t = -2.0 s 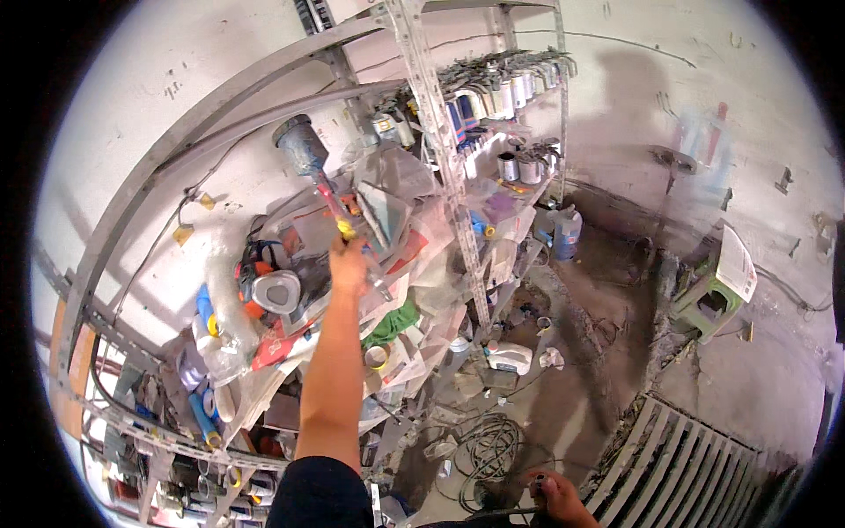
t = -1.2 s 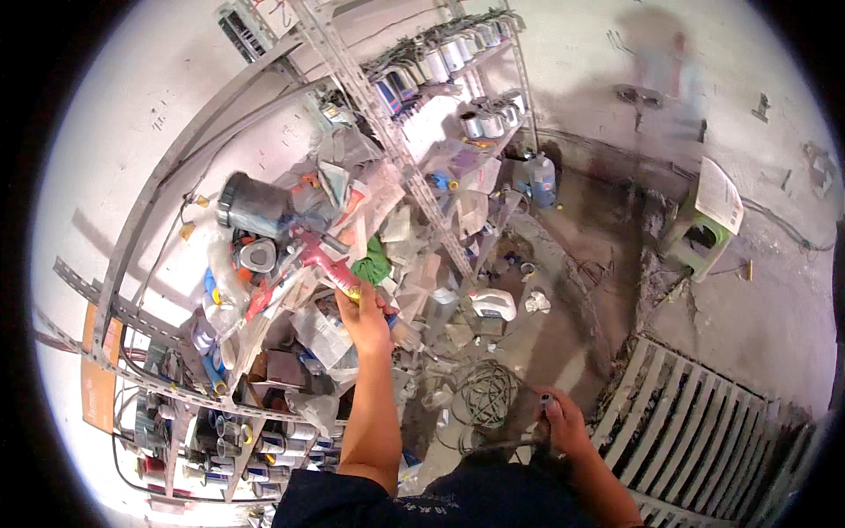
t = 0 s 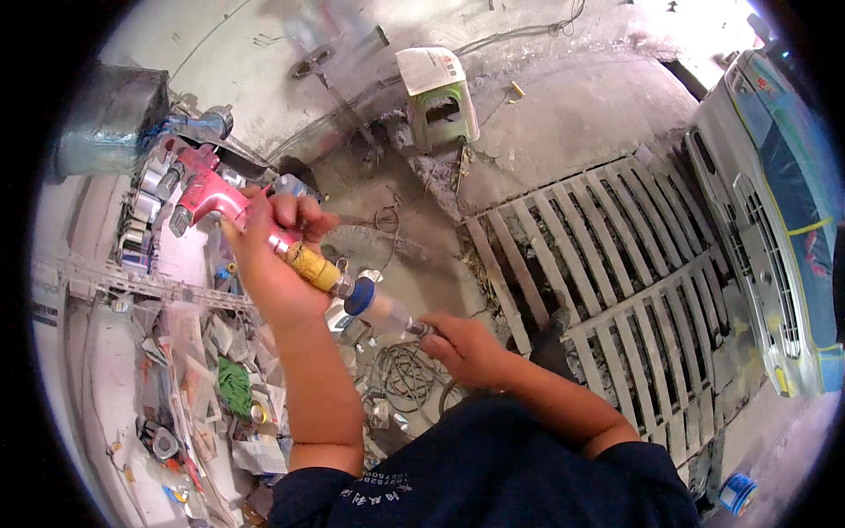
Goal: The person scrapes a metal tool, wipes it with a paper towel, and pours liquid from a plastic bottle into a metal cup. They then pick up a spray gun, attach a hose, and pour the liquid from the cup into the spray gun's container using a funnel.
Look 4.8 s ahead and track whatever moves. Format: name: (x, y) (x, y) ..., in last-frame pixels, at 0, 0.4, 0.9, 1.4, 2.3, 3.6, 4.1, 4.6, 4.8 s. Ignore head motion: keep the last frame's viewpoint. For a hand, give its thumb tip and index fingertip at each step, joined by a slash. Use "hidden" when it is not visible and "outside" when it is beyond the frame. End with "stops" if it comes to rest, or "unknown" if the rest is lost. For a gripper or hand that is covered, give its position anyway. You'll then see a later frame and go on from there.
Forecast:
pink spray gun with grey cup: (185, 172) outside outside outside outside hidden hidden hidden hidden
air hose: (425, 330) (516, 206) (551, 137) (538, 104) hidden hidden hidden hidden hidden
left hand: (266, 195)/(258, 189) (417, 13)/(419, 11) outside outside/(525, 1) (504, 12)/(502, 17) outside stops
right hand: (425, 341)/(420, 323) (519, 212)/(506, 205) (548, 140)/(536, 133) (529, 98)/(531, 108) (628, 84)/(631, 96) outside outside outside outside

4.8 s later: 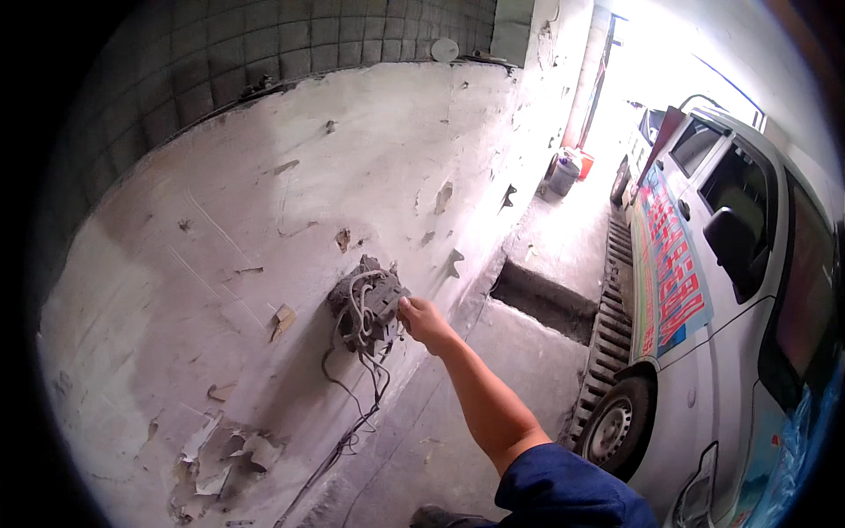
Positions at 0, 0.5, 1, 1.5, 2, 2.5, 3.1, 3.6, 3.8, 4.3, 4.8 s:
left hand: (256, 526)/(255, 527) outside unknown
right hand: (399, 298)/(398, 318) (421, 344)/(416, 347) outside unknown

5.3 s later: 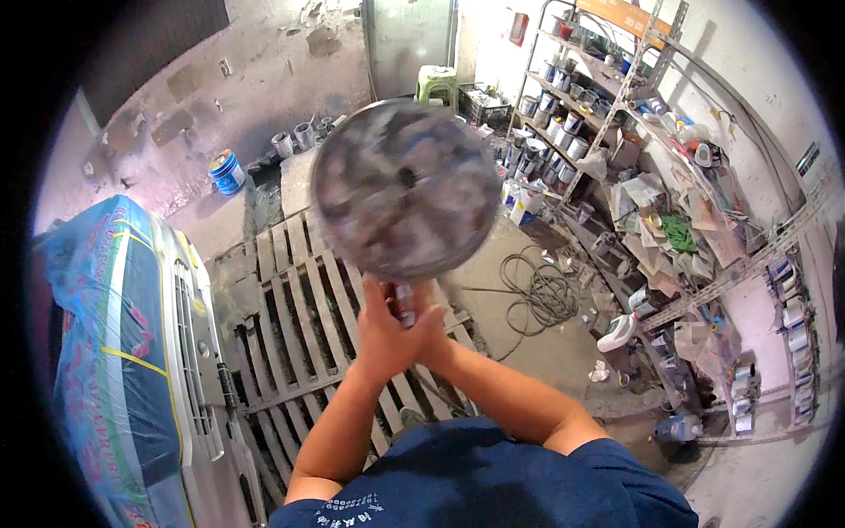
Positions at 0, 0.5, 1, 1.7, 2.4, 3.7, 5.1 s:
pink spray gun with grey cup: (404, 271) (377, 306) (413, 348) (428, 287) (489, 174) (344, 107) (295, 103)
air hose: (436, 393) (399, 225) (400, 253) (433, 216) (476, 133) (360, 78) (340, 78)
round dark spray cup lid: (407, 187) (431, 270) (445, 319) (464, 251) (507, 152) (352, 81) (314, 70)
left hand: (428, 310)/(386, 264) (381, 346)/(358, 312) (406, 382)/(406, 348) (414, 340)/(418, 301) (468, 237)/(454, 199) (366, 128)/(343, 109) (308, 102)/(304, 105)
right hand: (384, 311)/(399, 262) (419, 286)/(432, 229) (428, 340)/(445, 288) (455, 265)/(454, 229) (500, 168)/(495, 140) (361, 94)/(337, 78) (321, 61)/(306, 75)

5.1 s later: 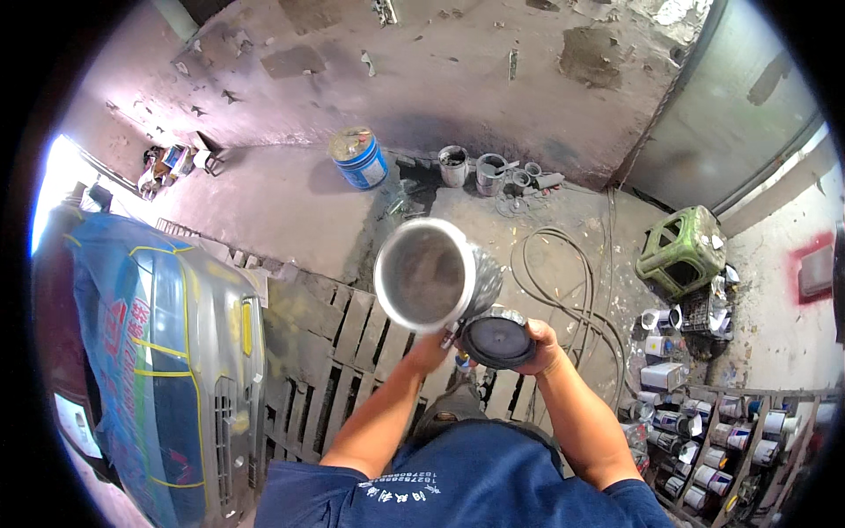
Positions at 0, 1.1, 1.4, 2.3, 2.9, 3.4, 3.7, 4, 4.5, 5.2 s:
pink spray gun with grey cup: (438, 290) (357, 279) (392, 270) (668, 444) (693, 481) (691, 453) (688, 461) (689, 468) (667, 485) (660, 489)
air hose: (568, 290) (412, 410) (426, 396) (583, 500) (687, 467) (666, 490) (659, 495) (662, 497) (670, 485) (669, 486)
round dark spray cup lid: (498, 339) (587, 440) (580, 461) outside (654, 516) (659, 487) (658, 489) (656, 496) (641, 505) (638, 508)
left hand: (459, 332)/(456, 305) (367, 313)/(373, 322) (399, 304)/(404, 311) (632, 477)/(632, 472) (666, 504)/(657, 503) (664, 478)/(659, 480) (661, 483)/(656, 485) (658, 494)/(652, 495) (638, 510)/(634, 506) (638, 509)/(632, 509)
right hand: (534, 328)/(474, 315) (608, 427)/(591, 427) (603, 456)/(588, 449) outside (666, 517)/(662, 511) outside outside unknown

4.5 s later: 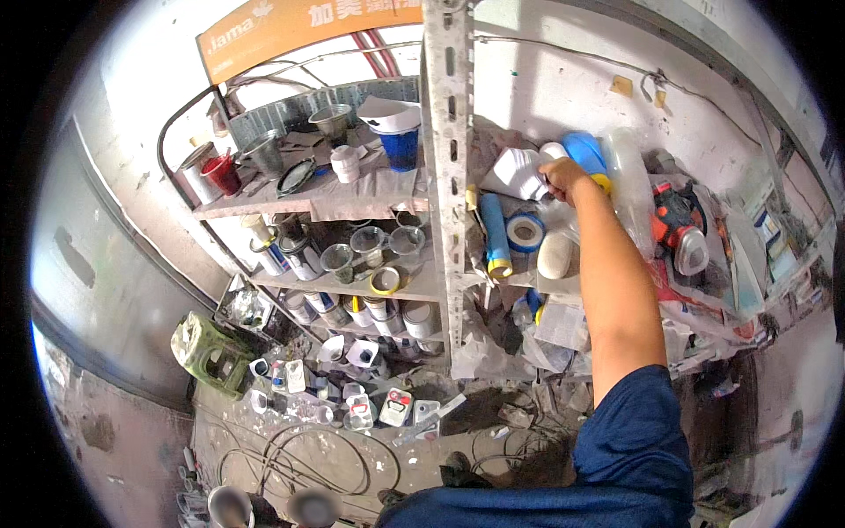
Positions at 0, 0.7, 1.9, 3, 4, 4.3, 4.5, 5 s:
pink spray gun with grey cup: (248, 511) (258, 514) outside outside outside outside outside outside
air hose: (304, 462) (308, 461) (273, 480) (241, 513) (235, 477) (264, 459) (273, 453) (287, 453)
round dark spray cup lid: (313, 510) (321, 509) outside outside outside outside outside outside
white paper strainer funnel: (531, 174) (566, 164) outside (196, 510) outside hidden hidden hidden
left hand: (305, 522)/(307, 522) (310, 518)/(314, 521) outside outside outside outside outside outside
right hand: (541, 173)/(544, 178) (571, 144)/(572, 148) outside/(391, 525) (197, 504)/(207, 498) (257, 494)/(255, 487) (336, 447)/(341, 451) (343, 433)/(345, 436) (339, 417)/(342, 418)

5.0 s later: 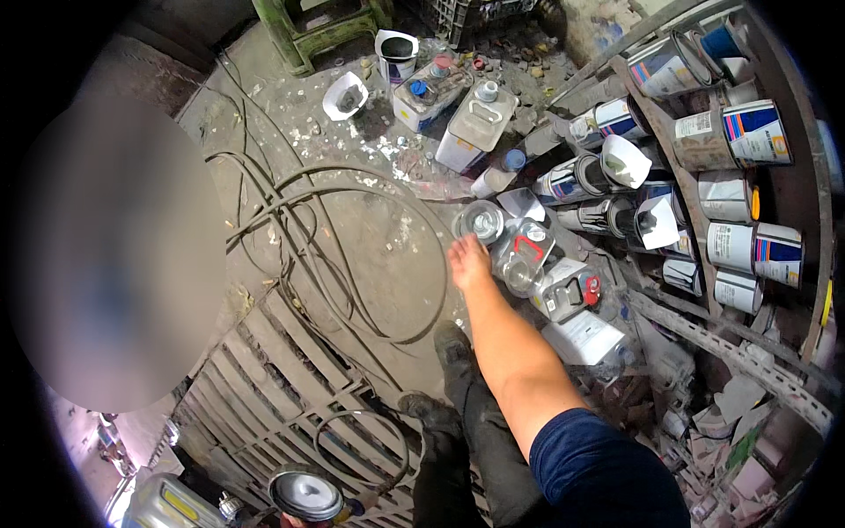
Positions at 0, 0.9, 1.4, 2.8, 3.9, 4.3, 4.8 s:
pink spray gun with grey cup: (251, 519) outside outside outside outside stops
air hose: (330, 251) (197, 369) outside outside outside stops
round dark spray cup lid: (306, 495) (335, 516) outside outside outside stops
white paper strainer funnel: hidden outside (266, 517) outside outside stops
clear mixing cup of silver paint: (479, 223) (375, 342) hidden hidden hidden hidden hidden
left hand: (285, 514)/(289, 498) outside/(318, 523) outside outside outside stops
right hand: (471, 234)/(467, 235) (455, 368)/(454, 382) unknown

